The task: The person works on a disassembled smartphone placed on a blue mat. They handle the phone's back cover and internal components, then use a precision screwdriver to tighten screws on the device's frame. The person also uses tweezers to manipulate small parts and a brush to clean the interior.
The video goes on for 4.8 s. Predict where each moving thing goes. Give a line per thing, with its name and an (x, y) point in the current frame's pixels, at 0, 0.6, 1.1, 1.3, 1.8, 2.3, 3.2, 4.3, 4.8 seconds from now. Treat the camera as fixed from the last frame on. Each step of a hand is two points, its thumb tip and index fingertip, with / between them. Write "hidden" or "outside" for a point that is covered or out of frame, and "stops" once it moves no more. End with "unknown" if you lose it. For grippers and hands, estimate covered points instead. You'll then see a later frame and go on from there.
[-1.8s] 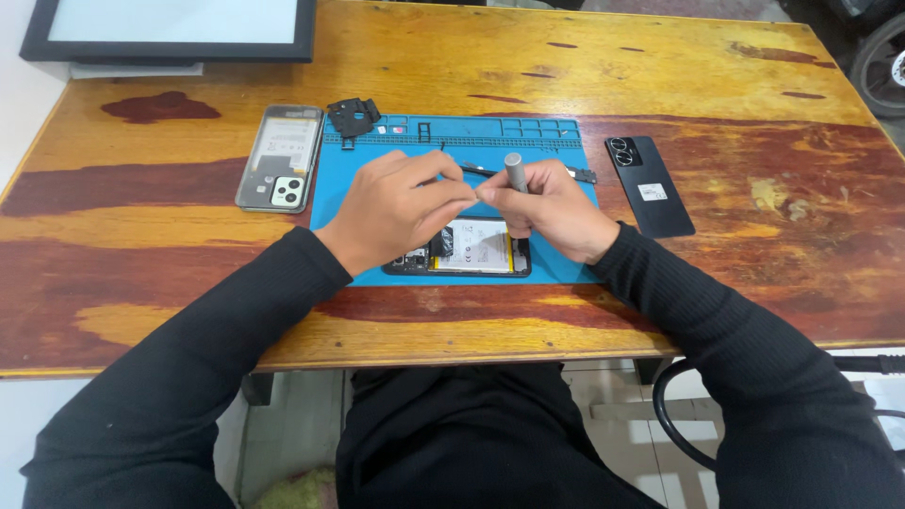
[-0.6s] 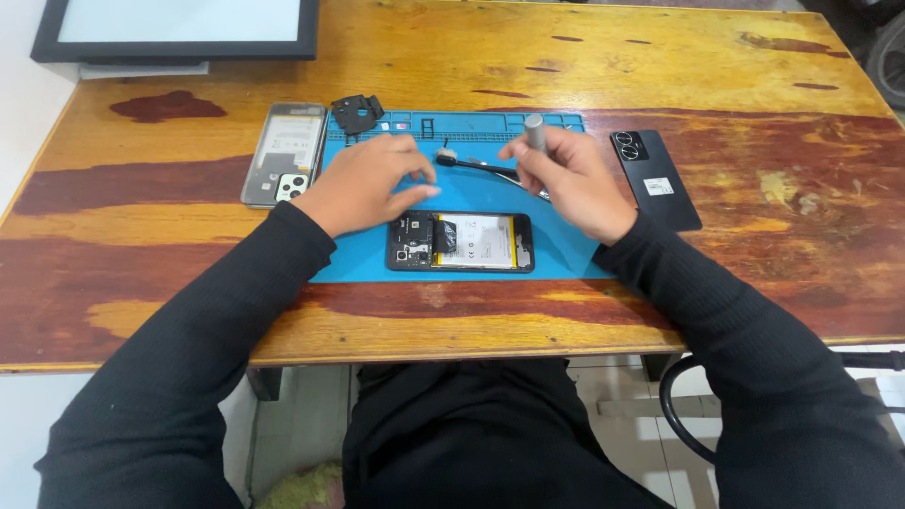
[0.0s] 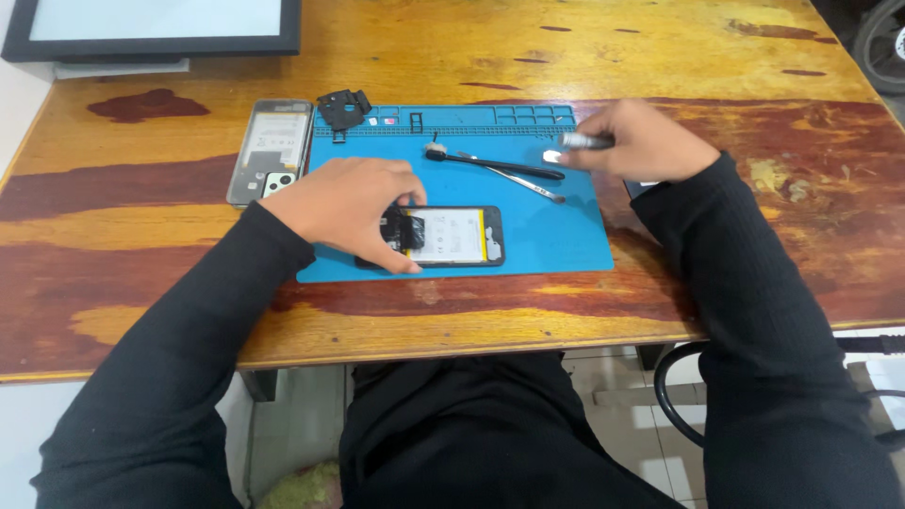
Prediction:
silver precision screwdriver: (588, 141) (581, 138) (520, 177) (505, 175) (448, 130) (455, 122) (473, 91) (477, 76) (458, 85)
opened smartphone with exposed battery: (430, 236) (407, 210) (466, 239) stops
left hand: (408, 271)/(410, 205) (389, 247)/(393, 180) (455, 208)/(447, 164) (415, 135)/(417, 133) (413, 127)/(430, 140) (415, 136)/(424, 149) (410, 119)/(420, 136) (414, 121)/(418, 142) (412, 155)/(417, 160)
right hand: (564, 162)/(575, 161) (559, 158)/(565, 150) (513, 187)/(498, 172) (510, 183)/(499, 173) (453, 137)/(438, 120) (436, 142)/(437, 132) (449, 105)/(457, 90) (453, 93)/(457, 55) (447, 102)/(484, 37)

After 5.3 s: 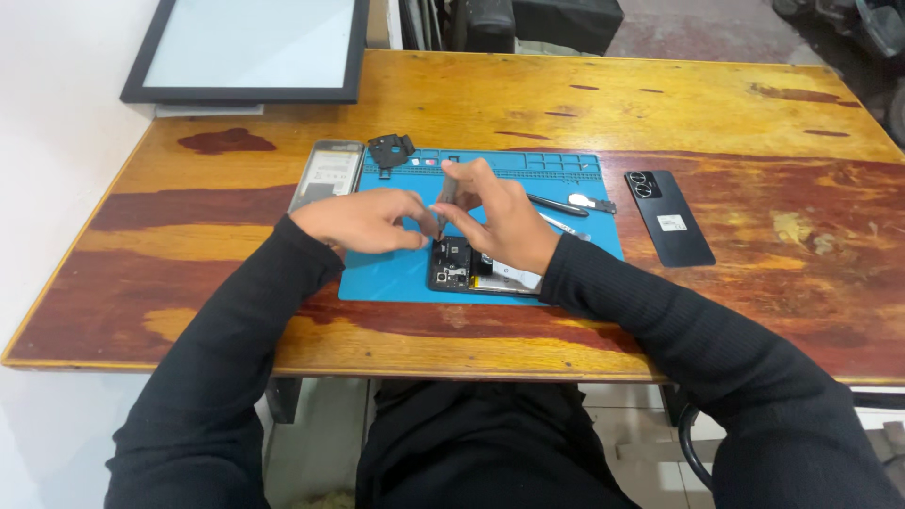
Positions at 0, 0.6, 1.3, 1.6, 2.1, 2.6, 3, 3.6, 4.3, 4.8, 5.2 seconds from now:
silver precision screwdriver: (447, 195) (437, 203) (432, 202) (433, 204) (436, 210) (438, 207) (444, 201) (570, 157) (554, 160) (518, 174) (508, 189)
left hand: (421, 245)/(430, 237) (416, 238)/(427, 232) (396, 211)/(413, 203) (397, 210)/(414, 195) (396, 216)/(413, 206) (410, 225)/(407, 206) (411, 227)/(409, 205) (414, 229)/(405, 209) (417, 226)/(405, 209) (466, 193)/(481, 195) (456, 181)/(467, 191)
right hand: (440, 213)/(443, 164) (436, 219)/(432, 172) (439, 209)/(428, 177) (433, 224)/(424, 182) (445, 235)/(427, 179) (434, 226)/(432, 188) (439, 213)/(439, 170) (562, 182)/(565, 175) (556, 189)/(564, 177) (494, 193)/(491, 186) (474, 193)/(473, 181)

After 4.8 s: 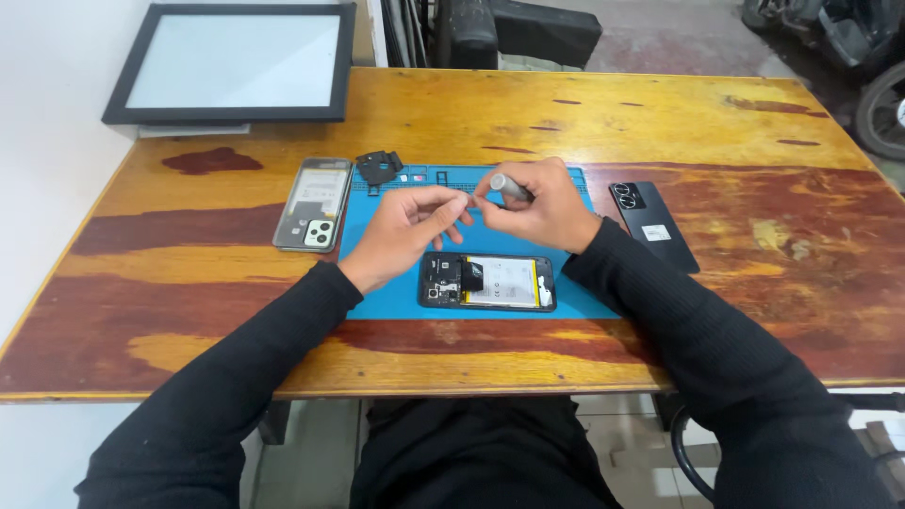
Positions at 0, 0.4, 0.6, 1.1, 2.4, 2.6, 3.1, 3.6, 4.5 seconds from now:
silver precision screwdriver: (509, 188) (499, 203) (490, 185) (483, 130) (482, 130) (484, 129) (480, 130) (481, 129) (480, 116)
left hand: (458, 207)/(473, 209) (447, 196)/(459, 205) (434, 184)/(442, 198) (429, 174)/(438, 191) (433, 179)/(435, 195) (433, 178)/(435, 194) (435, 179)/(437, 196) (439, 184)/(442, 198) (436, 179)/(453, 183)
right hand: (486, 207)/(483, 200) (466, 207)/(464, 196) (468, 196)/(464, 183) (451, 128)/(470, 127) (454, 127)/(473, 126) (455, 126)/(474, 123) (455, 127)/(468, 122) (452, 132)/(473, 127) (460, 116)/(481, 78)

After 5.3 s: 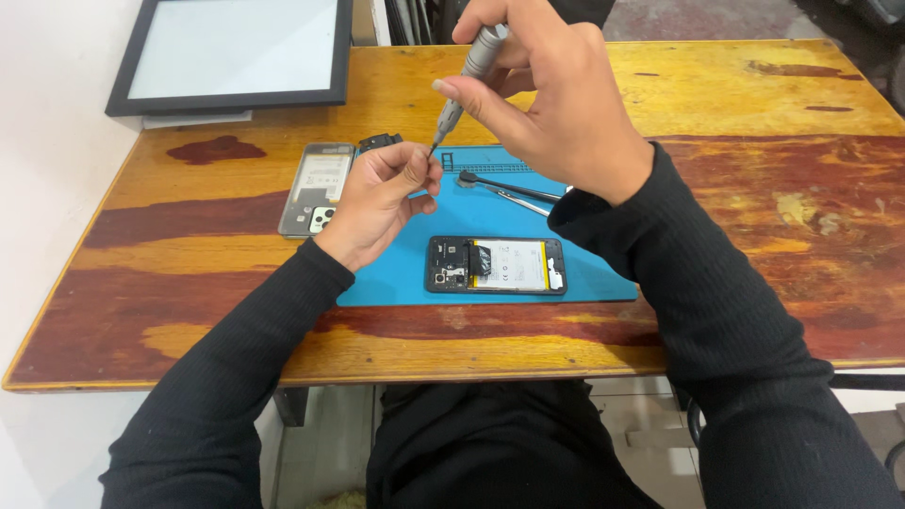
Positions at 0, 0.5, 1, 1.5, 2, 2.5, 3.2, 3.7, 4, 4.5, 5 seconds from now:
silver precision screwdriver: (467, 82) (468, 84) (466, 86) (471, 87) (452, 119) (414, 200) (411, 223) (416, 234) (414, 240) (421, 254) hidden
left hand: (419, 156)/(429, 170) (417, 153)/(427, 168) (418, 152)/(424, 174) (426, 155)/(438, 174) (397, 142)/(429, 190) (410, 276)/(424, 254) (409, 294)/(392, 254) (409, 294)/(399, 263) (393, 265)/(402, 253) (403, 257)/(411, 256) (399, 252)/(408, 251)
right hand: (456, 83)/(478, 42) (456, 80)/(479, 41) (453, 85)/(476, 48) (460, 85)/(482, 49) (433, 116)/(447, 74) (398, 216)/(402, 182) (397, 243)/(399, 208) (403, 255)/(407, 228) (387, 271)/(409, 249) (409, 279)/(391, 255) (411, 271)/(419, 241)

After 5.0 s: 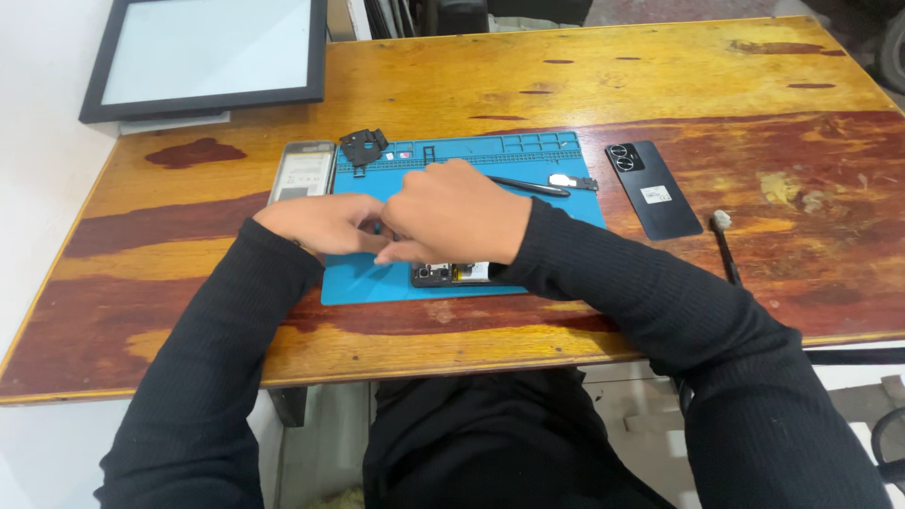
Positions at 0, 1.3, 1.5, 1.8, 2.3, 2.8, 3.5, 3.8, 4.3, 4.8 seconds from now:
silver precision screwdriver: hidden (560, 102) (671, 142) (705, 200) (740, 191) (622, 45) (392, 105) (446, 151) (474, 157) (419, 184)
black toothbrush: (520, 184) (606, 193) (692, 234) (731, 289) (717, 298) (717, 298) hidden hidden hidden hidden
black toothbrush: (728, 257) (728, 257) (728, 257) (728, 257) (733, 275) (629, 142) (418, 169) (378, 168) (333, 196) (372, 155)
left hand: (387, 250)/(396, 249) (399, 244)/(399, 249) (402, 242)/(402, 248) (402, 240)/(401, 246) (403, 241)/(400, 248) (406, 232)/(404, 230) (395, 152)/(395, 129) (349, 116)/(364, 113) (356, 111)/(369, 138) (388, 140)/(397, 166)
right hand: (397, 269)/(404, 238) (588, 155)/(587, 130) (684, 189)/(676, 177) (721, 239)/(719, 232) (732, 243)/(764, 219) (628, 110)/(645, 81) (422, 174)/(423, 129) (443, 195)/(483, 169) (461, 180)/(467, 163) (439, 189)/(438, 167)

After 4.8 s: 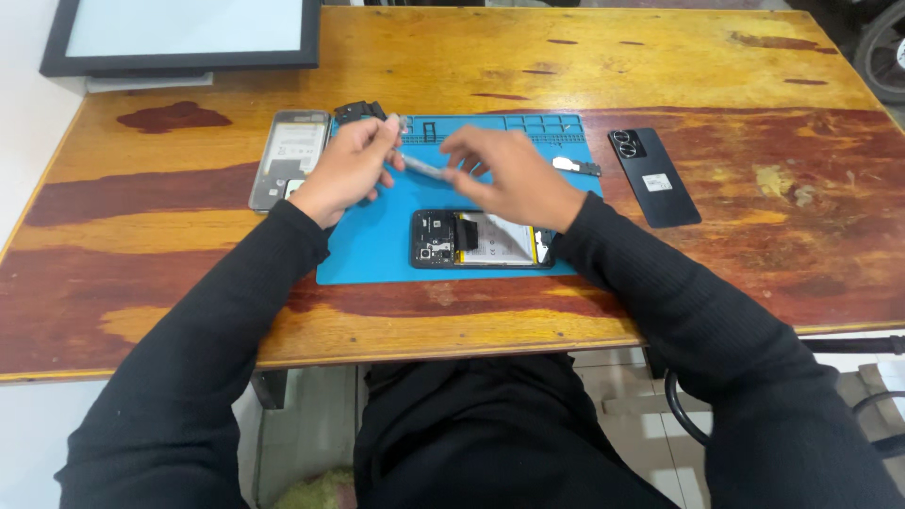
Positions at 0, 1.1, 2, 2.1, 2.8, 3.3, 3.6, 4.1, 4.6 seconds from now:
silver precision screwdriver: (428, 170) (466, 150) (427, 212) (426, 212) (419, 220) (421, 222) (424, 222) (473, 156) (588, 98)
black toothbrush: (392, 134) (412, 161) (397, 192) (398, 193) (391, 195) (394, 196) (395, 195) (401, 187) (406, 136)
left hand: (397, 122)/(402, 150) (418, 171)/(412, 179) (416, 210)/(393, 206) (414, 209)/(397, 206) (407, 215)/(395, 202) (407, 216)/(399, 206) (407, 216)/(394, 203) (416, 196)/(401, 193) (412, 142)/(388, 176)
right hand: (448, 176)/(449, 153) (465, 168)/(469, 111) (431, 226)/(426, 177) (430, 225)/(425, 178) (421, 244)/(416, 204) (428, 220)/(424, 209) (426, 216)/(430, 205) (472, 162)/(484, 116) (582, 98)/(602, 65)

